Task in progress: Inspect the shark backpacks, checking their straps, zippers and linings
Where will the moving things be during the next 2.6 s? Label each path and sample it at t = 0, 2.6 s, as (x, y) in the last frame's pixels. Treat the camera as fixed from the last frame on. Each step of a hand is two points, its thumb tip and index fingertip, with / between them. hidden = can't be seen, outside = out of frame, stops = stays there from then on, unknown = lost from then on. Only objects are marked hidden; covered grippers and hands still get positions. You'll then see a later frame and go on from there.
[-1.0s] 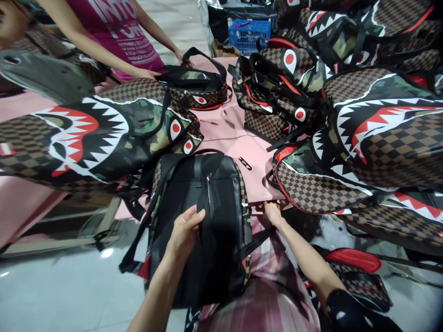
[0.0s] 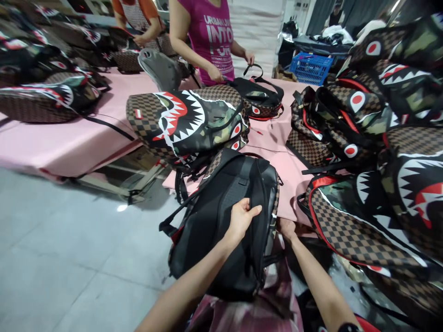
shark backpack with black padded back: (225, 221) (237, 232)
left hand: (262, 208)/(256, 208) (251, 232)/(259, 241)
right hand: (277, 220)/(279, 219) (293, 229)/(290, 228)

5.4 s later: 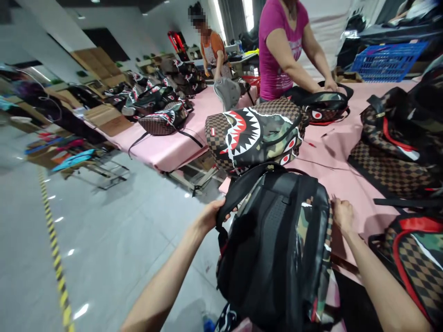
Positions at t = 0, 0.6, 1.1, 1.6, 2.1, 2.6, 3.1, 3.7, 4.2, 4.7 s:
shark backpack with black padded back: (273, 244) (271, 247) (290, 263) (289, 269) (287, 285) (287, 257) (291, 255) (332, 287) (329, 286) (314, 281)
small black thread snips: hidden (361, 227) (344, 216) (326, 205) (309, 243) outside outside hidden hidden hidden
left hand: (228, 198)/(234, 202) (274, 168)/(275, 166) (297, 190)/(299, 188) (269, 211)/(269, 215) (266, 233)/(275, 245) (240, 254)/(232, 226) (259, 323)/(268, 300) outside outside/(295, 318) outside/(268, 322)
right hand: (336, 205)/(334, 203) (357, 206)/(357, 207) (304, 175)/(303, 178) (308, 198)/(308, 198) (291, 241)/(293, 241) outside outside outside outside outside

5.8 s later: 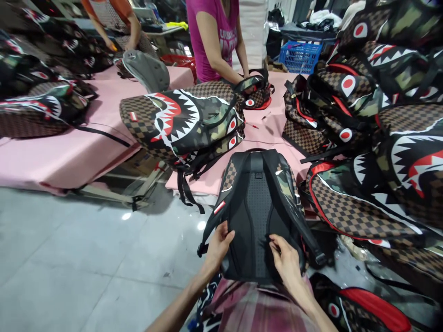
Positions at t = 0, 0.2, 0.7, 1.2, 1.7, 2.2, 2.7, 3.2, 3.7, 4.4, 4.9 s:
small black thread snips: (269, 240) (263, 196) (267, 196) (269, 196) (274, 209) (273, 213) hidden hidden hidden hidden hidden
left hand: (231, 227)/(228, 219) (245, 208)/(251, 201) (260, 182)/(261, 179) (265, 177)/(260, 177) (253, 188)/(254, 190) (254, 205)/(259, 207) (254, 203)/(259, 204) (254, 203)/(258, 204) (255, 201)/(258, 204) (254, 200)/(258, 201) (258, 194)/(259, 195)
right hand: (274, 246)/(268, 238) (262, 196)/(258, 193) (269, 183)/(271, 180) (279, 191)/(273, 193) (282, 205)/(271, 199) (284, 213)/(271, 205) (266, 192)/(266, 192) (266, 195)/(264, 196) (266, 196)/(263, 196) (262, 190)/(260, 190) (266, 183)/(264, 186)

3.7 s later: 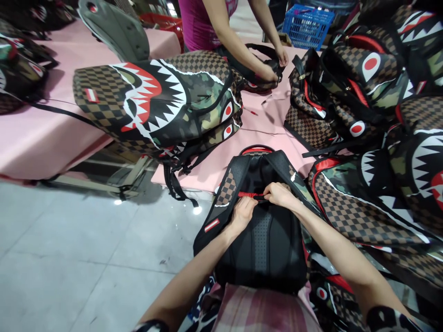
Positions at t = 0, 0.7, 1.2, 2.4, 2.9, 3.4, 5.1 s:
shark backpack with black padded back: (258, 219) (260, 220) (260, 222) (262, 223) (263, 223) (263, 221) (282, 309)
left hand: (254, 204)/(257, 206) (254, 202)/(257, 203) (258, 194)/(258, 194) unknown
right hand: (266, 197)/(263, 197) (263, 190)/(260, 190) (267, 182)/(265, 186) (263, 191)/(263, 194) (266, 185)/(264, 187) (275, 192)/(268, 190) outside/(434, 206)

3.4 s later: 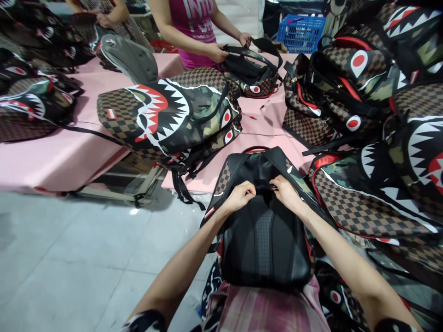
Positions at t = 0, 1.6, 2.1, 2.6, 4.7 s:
shark backpack with black padded back: (263, 218) (270, 282) hidden hidden hidden
left hand: (253, 195)/(255, 196) (238, 274)/(218, 202) unknown
right hand: (274, 189)/(267, 187) outside/(388, 176) unknown

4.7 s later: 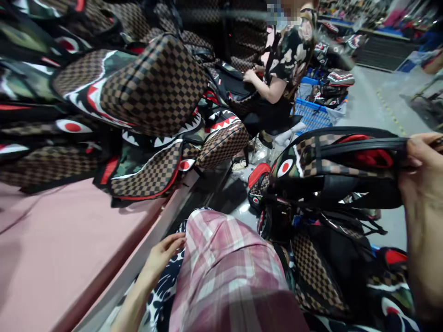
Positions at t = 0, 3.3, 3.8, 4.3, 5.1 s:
checkered shark-mouth backpack: (135, 88) (131, 80) (93, 182) (44, 312) (70, 289)
left hand: (186, 238)/(184, 236) (145, 90)/(121, 67) unknown
right hand: (399, 131)/(395, 135) (191, 196)/(180, 194) (175, 177)/(167, 181) (185, 172)/(175, 174) (152, 249)/(154, 247)

